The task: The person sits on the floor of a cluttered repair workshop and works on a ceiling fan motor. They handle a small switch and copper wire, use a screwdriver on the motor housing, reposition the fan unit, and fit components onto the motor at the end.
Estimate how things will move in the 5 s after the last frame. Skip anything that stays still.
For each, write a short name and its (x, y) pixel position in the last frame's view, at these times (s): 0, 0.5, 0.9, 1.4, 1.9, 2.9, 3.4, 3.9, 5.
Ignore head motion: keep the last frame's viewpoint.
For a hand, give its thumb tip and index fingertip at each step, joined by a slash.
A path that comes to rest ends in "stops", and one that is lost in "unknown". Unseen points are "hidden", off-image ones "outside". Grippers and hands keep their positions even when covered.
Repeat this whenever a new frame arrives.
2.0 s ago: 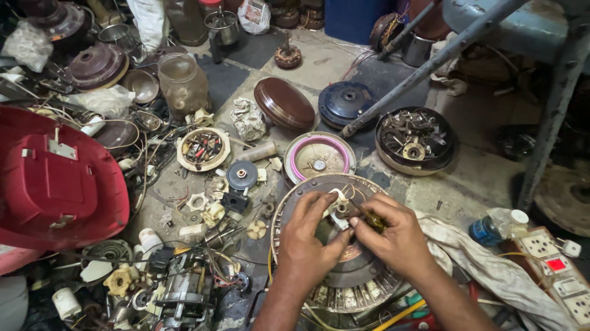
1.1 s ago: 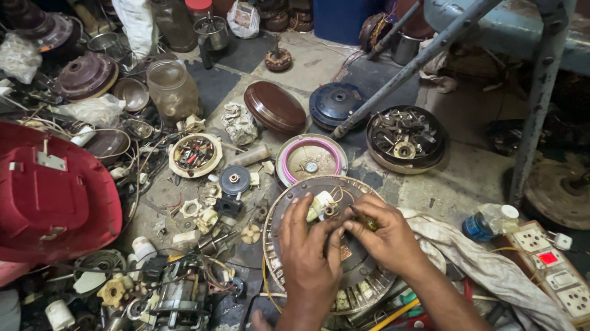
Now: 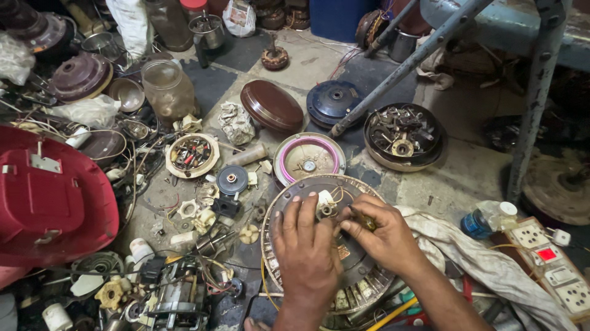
small yellow screwdriver: (363, 220) (364, 220) (362, 222) (360, 227) (357, 227) (355, 225) (355, 226) (355, 226) (366, 259)
left hand: (331, 230)/(327, 222) (327, 237)/(293, 202) (323, 237)/(296, 199) (324, 238)/(297, 198) (326, 238)/(299, 197) (322, 236)/(299, 194) (321, 236)/(300, 194) (322, 234)/(300, 193) (338, 225)/(324, 187)
right hand: (343, 225)/(343, 216) (344, 223)/(344, 215) (343, 225)/(343, 216) (342, 228)/(342, 216) (345, 228)/(343, 216) (337, 226)/(340, 217) (337, 229)/(338, 220) (335, 227)/(336, 217) (362, 264)/(363, 242)

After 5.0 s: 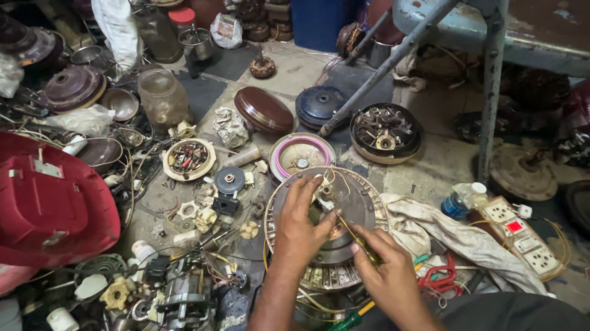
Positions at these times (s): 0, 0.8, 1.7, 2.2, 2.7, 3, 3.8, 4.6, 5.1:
small yellow screwdriver: (360, 243) (360, 238) (356, 226) (358, 225) (358, 226) (359, 227) (366, 231) (360, 221) (354, 223)
right hand: (357, 248)/(357, 228) (356, 238)/(357, 225) (355, 231)/(355, 228) (357, 231)/(356, 226) (356, 232)/(357, 229) (354, 232)/(357, 227) (354, 229)/(363, 214) (360, 228)/(362, 218) (354, 229)/(353, 223)

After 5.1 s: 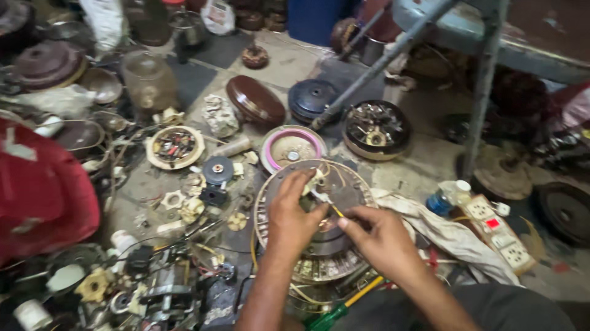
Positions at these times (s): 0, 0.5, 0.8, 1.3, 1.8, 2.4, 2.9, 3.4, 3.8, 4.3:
small yellow screwdriver: (343, 217) (383, 230) (430, 209) (356, 201) (355, 201) (354, 204) (348, 207) (341, 205) (345, 206) (354, 211)
left hand: (325, 205)/(313, 172) (322, 207)/(307, 167) (319, 206)/(301, 163) (340, 216)/(335, 202) (326, 221)/(319, 215) (329, 217)/(319, 212) (326, 216)/(322, 213) (324, 221)/(320, 217) (323, 218)/(317, 215) (319, 214)/(325, 189)
right hand: (343, 223)/(342, 217) (379, 231)/(373, 228) (406, 210)/(402, 207) (343, 206)/(338, 192) (336, 209)/(329, 199) (337, 210)/(330, 202) (332, 215)/(326, 203) (331, 213)/(326, 205) (330, 214)/(326, 203) (342, 209)/(345, 198)

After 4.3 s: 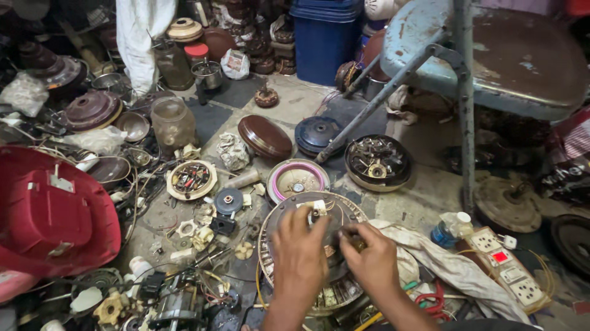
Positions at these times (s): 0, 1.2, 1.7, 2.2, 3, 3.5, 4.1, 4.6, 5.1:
small yellow screwdriver: (356, 242) (364, 250) (368, 263) (360, 226) (342, 237) (336, 238) (333, 240) (332, 240) (348, 239)
left hand: (320, 244)/(325, 220) (329, 234)/(333, 222) (329, 239)/(330, 214) (339, 247)/(326, 247) (311, 254)/(307, 244) (297, 244)/(290, 214) (297, 245)/(289, 216) (297, 246)/(289, 216) (300, 240)/(296, 216)
right hand: (344, 240)/(347, 229) (352, 244)/(358, 230) (351, 239)/(351, 246) (337, 228)/(339, 233) (324, 245)/(319, 237) (317, 246)/(319, 235) (318, 242)/(317, 232) (317, 243)/(317, 233) (335, 238)/(333, 221)

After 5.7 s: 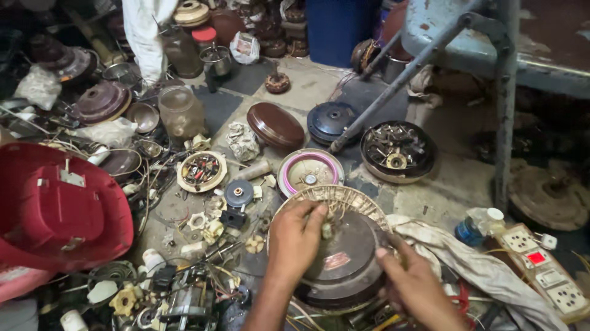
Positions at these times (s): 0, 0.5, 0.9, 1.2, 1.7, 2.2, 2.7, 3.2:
dark brown ceiling fan motor: (334, 257) (344, 232) stops
small yellow screwdriver: (398, 257) (422, 225) (381, 207) (366, 206) (362, 208) (357, 210) (351, 209) hidden
left hand: (323, 207)/(321, 206) (328, 173)/(326, 185) (331, 172)/(326, 185) (332, 171)/(329, 182) (333, 171)/(331, 185) (334, 171)/(332, 187) (335, 171)/(332, 185) (340, 170)/(335, 179)
right hand: (378, 247)/(385, 238) (407, 239)/(407, 211) (377, 220)/(375, 196) (368, 216)/(366, 200) (368, 223)/(360, 204) (365, 225)/(357, 207) (369, 228)/(356, 210) (363, 216)/(364, 211)

